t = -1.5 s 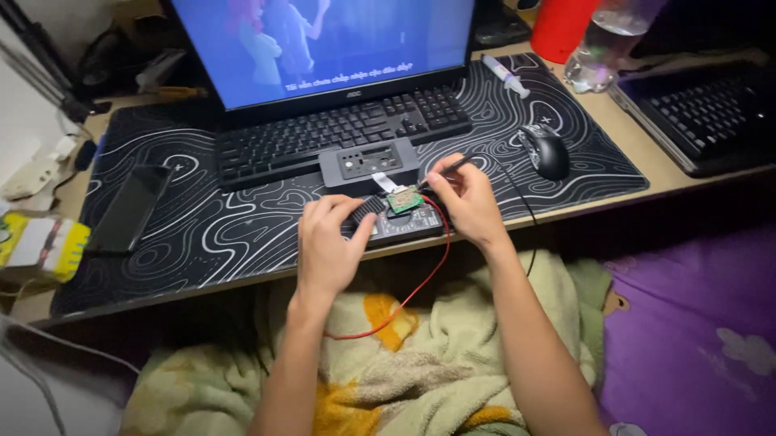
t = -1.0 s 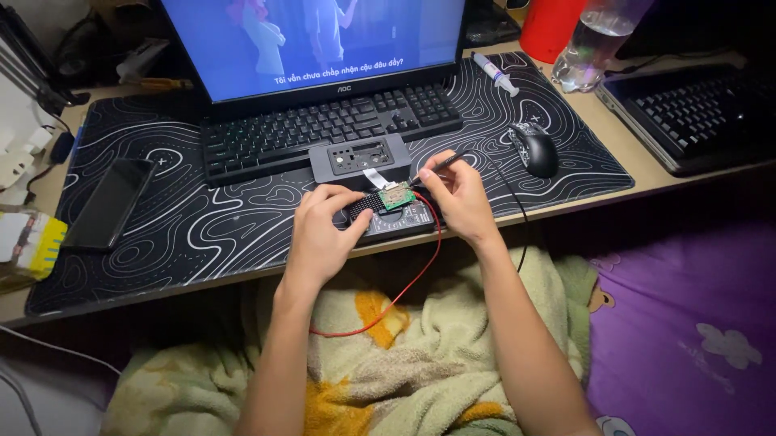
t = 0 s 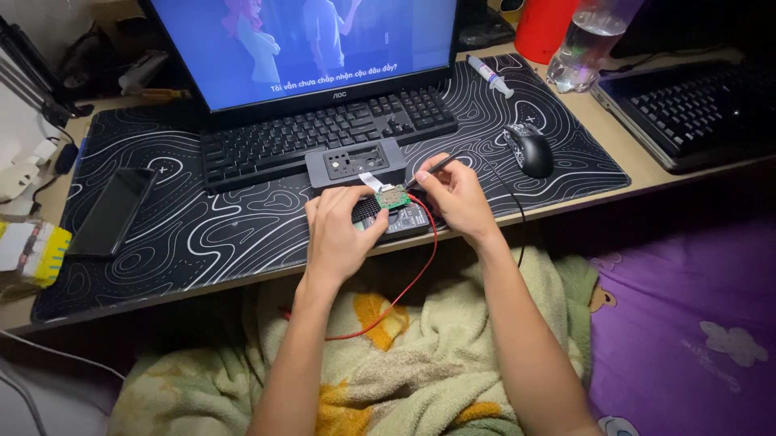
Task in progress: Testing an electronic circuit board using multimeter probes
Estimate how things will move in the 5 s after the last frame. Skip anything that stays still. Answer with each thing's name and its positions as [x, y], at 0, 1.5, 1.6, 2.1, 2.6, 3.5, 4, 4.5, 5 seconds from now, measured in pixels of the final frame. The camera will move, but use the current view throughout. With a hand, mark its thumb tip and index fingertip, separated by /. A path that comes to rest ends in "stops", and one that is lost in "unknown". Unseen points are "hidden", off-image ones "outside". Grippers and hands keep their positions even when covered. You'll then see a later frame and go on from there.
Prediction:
red multimeter probe: [286, 315] [302, 325] [298, 325] [296, 290] [348, 173] [357, 205] stops
left hand: [385, 212]/[374, 195] [292, 311]/[309, 274] [284, 332]/[303, 295] [308, 321]/[310, 295] [338, 166]/[344, 167] [377, 203]/[375, 202] [377, 201]/[375, 200] stops

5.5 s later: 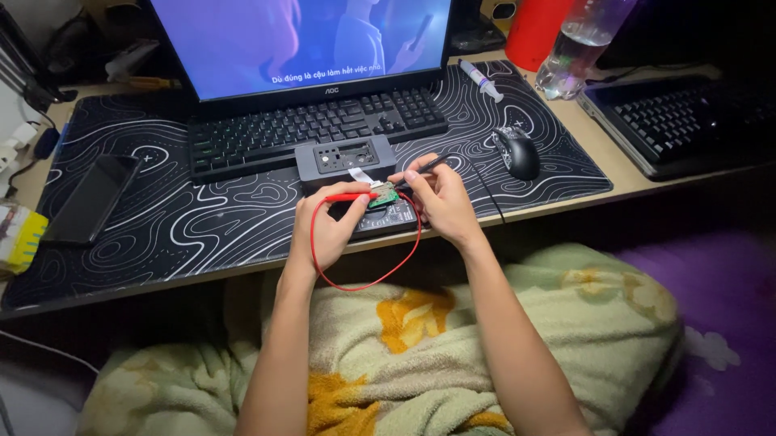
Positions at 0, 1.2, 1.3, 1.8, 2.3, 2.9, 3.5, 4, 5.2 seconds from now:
red multimeter probe: [349, 197] [351, 199] [352, 199] [349, 199] [349, 200] [310, 218] [336, 220] [343, 224] [360, 230]
left hand: [364, 198]/[372, 190] [366, 199]/[373, 193] [367, 199]/[373, 194] [366, 199]/[373, 192] [364, 199]/[371, 193] [325, 188]/[347, 189] [379, 193]/[380, 181] [383, 196]/[385, 176] [391, 201]/[392, 201]
right hand: [407, 174]/[407, 176] [399, 178]/[398, 177] [398, 179]/[398, 177] [406, 178]/[403, 178] [405, 174]/[402, 173] [399, 158]/[400, 169] [403, 164]/[399, 173] [404, 168]/[402, 176] [402, 177]/[401, 186]

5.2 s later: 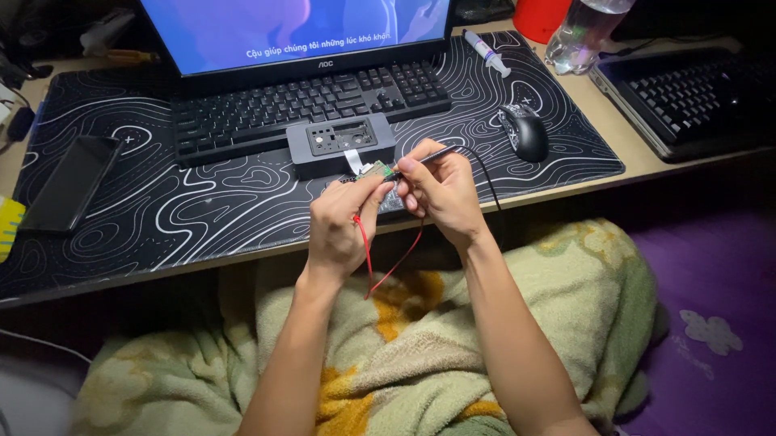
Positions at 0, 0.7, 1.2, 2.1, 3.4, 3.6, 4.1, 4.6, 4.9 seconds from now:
red multimeter probe: [356, 218] [295, 190] [328, 192] [331, 183] [335, 178] [334, 177] [337, 186] [322, 178] [329, 181]
black multimeter probe: [428, 159] [432, 161] [392, 182] [401, 172] [417, 165] [412, 167] [404, 154] [409, 177] [407, 177]
left hand: [389, 186]/[391, 186] [267, 149]/[319, 140] [272, 152]/[330, 141] [360, 186]/[357, 170] [357, 168]/[367, 165] [351, 169]/[360, 165] [367, 176]/[366, 172] [340, 168]/[340, 167] [349, 171]/[350, 170]
right hand: [402, 159]/[400, 169] [406, 159]/[401, 155] [364, 197]/[359, 181] [378, 180]/[373, 174] [392, 173]/[390, 165] [384, 178]/[385, 165] [378, 182]/[382, 172] [384, 202]/[387, 150] [382, 196]/[381, 157]

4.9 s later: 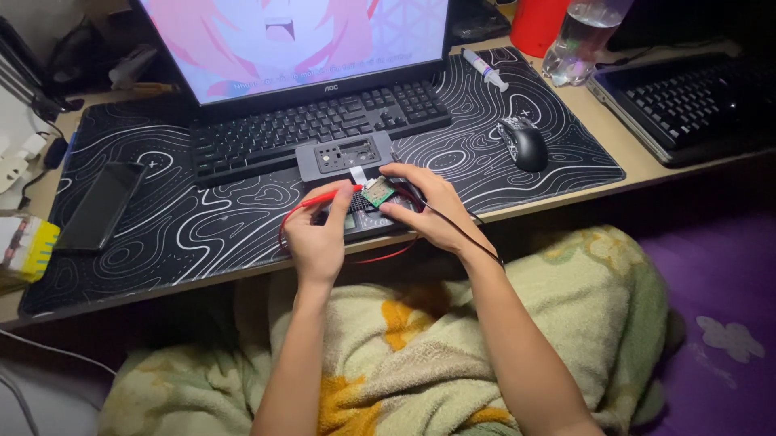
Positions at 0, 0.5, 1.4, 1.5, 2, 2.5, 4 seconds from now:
black multimeter probe: [405, 189] [407, 189] [408, 192] [408, 192] [410, 193] [410, 191] [383, 184]
small green circuit board: [378, 191] [380, 192] [380, 194] [380, 192] [378, 195] [379, 196] [352, 201]
left hand: [350, 186]/[351, 185] [353, 188]/[354, 190] [355, 188]/[355, 190] [354, 188]/[355, 190] [352, 188]/[354, 191] [355, 189]/[358, 192] [331, 188]/[335, 197]
right hand: [382, 208]/[380, 171] [380, 205]/[380, 173] [380, 202]/[381, 178] [380, 200]/[382, 178] [381, 204]/[381, 181] [378, 203]/[376, 177] [361, 204]/[358, 185]

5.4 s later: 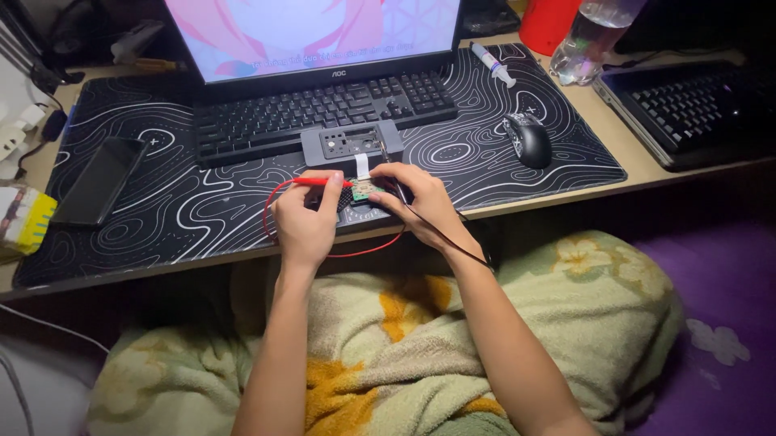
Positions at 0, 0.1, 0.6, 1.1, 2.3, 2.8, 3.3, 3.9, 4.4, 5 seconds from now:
black multimeter probe: [393, 177] [392, 176] [394, 181] [397, 185] [415, 169] stops
left hand: [337, 176]/[341, 179] [337, 175]/[340, 180] [350, 181]/[350, 186] [356, 185]/[355, 185] [354, 186]/[354, 187] stops
right hand: [372, 195]/[370, 174] [372, 195]/[370, 174] [373, 192]/[370, 173] [373, 194]/[370, 168] [393, 171]/[391, 169] [389, 173]/[388, 167] [391, 174]/[388, 168] [389, 181]/[388, 171] [390, 179]/[396, 169] [391, 178]/[390, 170]

